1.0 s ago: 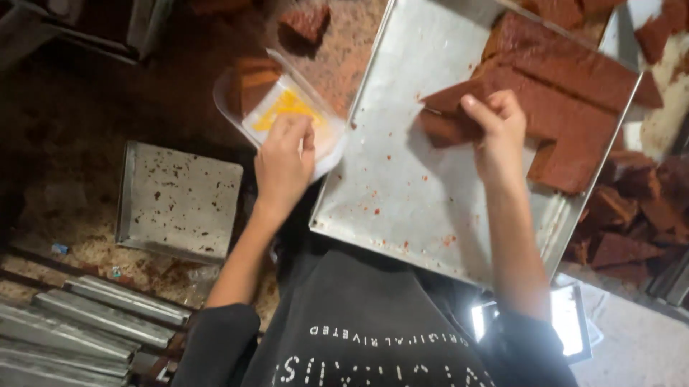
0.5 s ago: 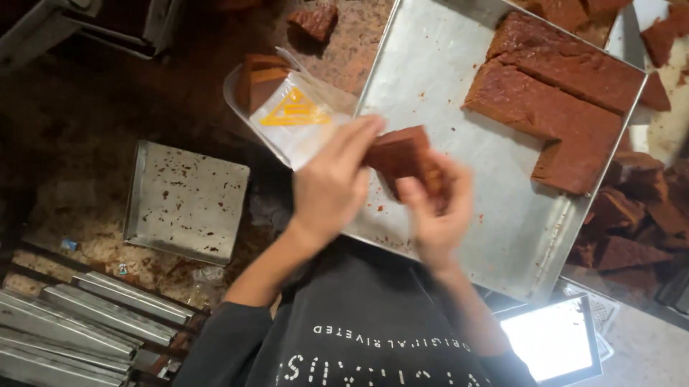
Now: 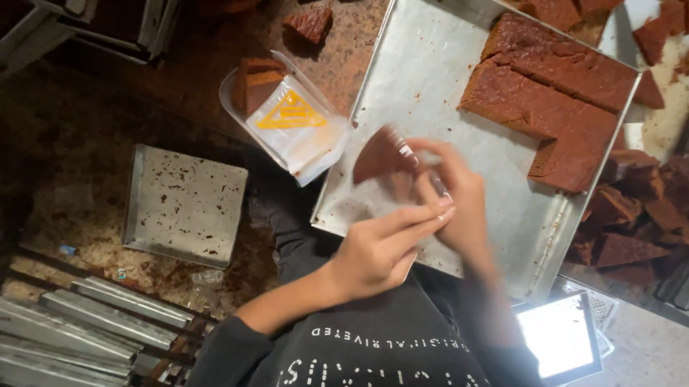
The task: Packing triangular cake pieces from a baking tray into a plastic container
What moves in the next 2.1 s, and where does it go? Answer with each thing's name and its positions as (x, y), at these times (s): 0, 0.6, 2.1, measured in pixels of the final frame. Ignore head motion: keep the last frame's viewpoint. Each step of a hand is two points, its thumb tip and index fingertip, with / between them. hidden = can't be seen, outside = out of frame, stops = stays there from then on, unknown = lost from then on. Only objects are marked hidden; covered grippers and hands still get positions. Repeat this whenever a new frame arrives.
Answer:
triangular brown cake piece: (385, 161) (378, 166) (407, 142)
clear plastic wrapper sheet: hidden (320, 135) (428, 159)
left hand: (415, 235)/(448, 216) (328, 130)/(303, 151) (404, 213)/(427, 205)
right hand: (411, 173)/(415, 154) (365, 207)/(378, 165) (391, 170)/(430, 138)

